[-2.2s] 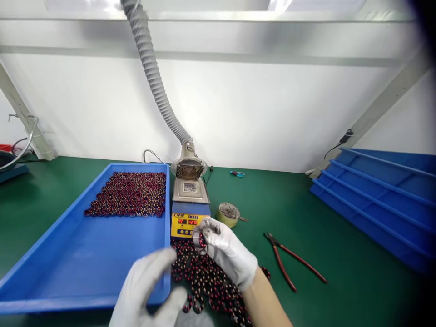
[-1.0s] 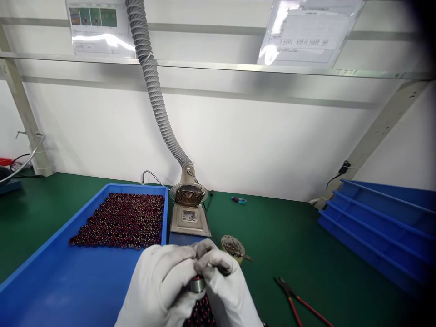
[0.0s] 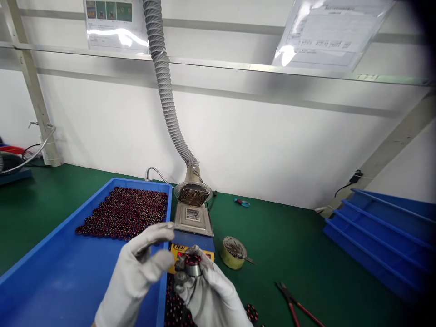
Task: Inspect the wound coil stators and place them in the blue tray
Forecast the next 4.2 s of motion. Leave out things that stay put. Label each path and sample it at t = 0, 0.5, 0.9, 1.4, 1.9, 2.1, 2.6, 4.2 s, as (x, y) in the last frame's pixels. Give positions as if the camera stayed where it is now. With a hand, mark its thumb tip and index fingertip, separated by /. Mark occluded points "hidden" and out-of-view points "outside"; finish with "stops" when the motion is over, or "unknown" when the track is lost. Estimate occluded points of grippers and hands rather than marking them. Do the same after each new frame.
wound coil stator with metal ring: (193, 265) (185, 263) (188, 265) (196, 259) (187, 275) (190, 271) (191, 281) (190, 281)
left hand: (176, 253)/(177, 241) (182, 261)/(180, 237) (174, 249)/(177, 236) (181, 269)/(184, 240) (182, 262)/(186, 266) (168, 252)/(174, 246) (163, 254)/(163, 250) (191, 255)/(197, 260)
right hand: (197, 264)/(189, 254) (188, 263)/(185, 252) (191, 264)/(186, 253) (208, 261)/(197, 255) (196, 275)/(185, 255) (199, 273)/(187, 256) (191, 271)/(184, 265) (188, 291)/(193, 291)

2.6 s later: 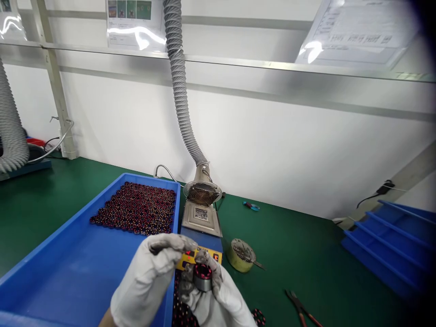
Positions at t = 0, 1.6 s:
left hand: (180, 247)/(179, 244) (206, 251)/(211, 257)
right hand: (204, 267)/(196, 260) (199, 286)/(205, 286)

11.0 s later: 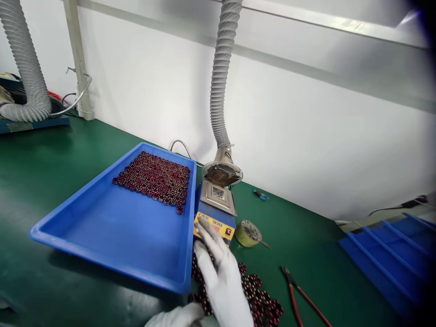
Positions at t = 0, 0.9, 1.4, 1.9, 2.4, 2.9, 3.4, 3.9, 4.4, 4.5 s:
wound coil stator with metal ring: hidden (231, 264) (271, 243) (261, 241) (258, 236) (251, 235) (242, 229) (247, 231) (252, 233) (251, 233)
right hand: (199, 241)/(195, 223) (225, 268)/(230, 263) (280, 255)/(277, 242) (273, 238)/(256, 223) (254, 237)/(248, 222) (267, 238)/(254, 226) (255, 240)/(241, 223) (254, 238)/(242, 221) (268, 232)/(250, 226) (262, 232)/(253, 228)

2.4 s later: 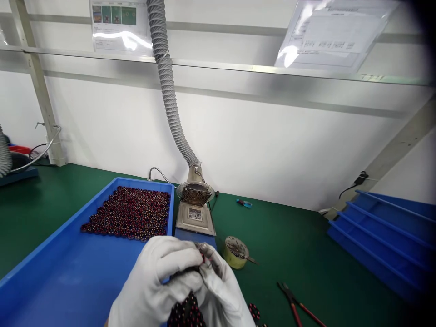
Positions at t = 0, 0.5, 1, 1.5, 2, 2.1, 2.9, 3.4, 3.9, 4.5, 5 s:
wound coil stator with metal ring: (200, 262) (196, 262) (186, 258) (192, 258) (198, 259) (199, 259) (187, 269) (193, 270) (195, 275) (192, 270) (197, 271)
left hand: (197, 272)/(204, 260) (188, 273)/(197, 249) (183, 253)/(187, 245) (187, 258)/(190, 253) (189, 270)/(200, 247) (191, 267)/(202, 249) (182, 253)/(185, 259) (180, 270)/(188, 268) (181, 272)/(187, 262) (189, 246)/(194, 246) (183, 248)/(177, 242)
right hand: (199, 264)/(198, 246) (208, 262)/(200, 251) (196, 268)/(189, 250) (196, 265)/(190, 247) (211, 254)/(197, 251) (210, 254)/(203, 252) (196, 265)/(191, 254) (201, 270)/(195, 249) (203, 272)/(195, 252) (188, 277)/(189, 280) (190, 274)/(201, 290)

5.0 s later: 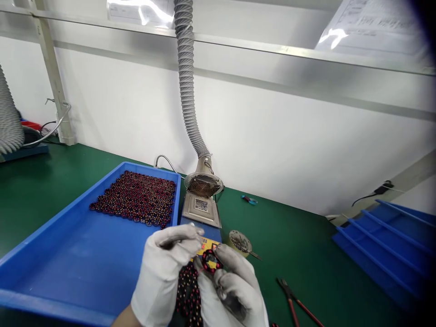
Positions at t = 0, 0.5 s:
right hand: (203, 263)/(215, 281) (196, 269)/(206, 288)

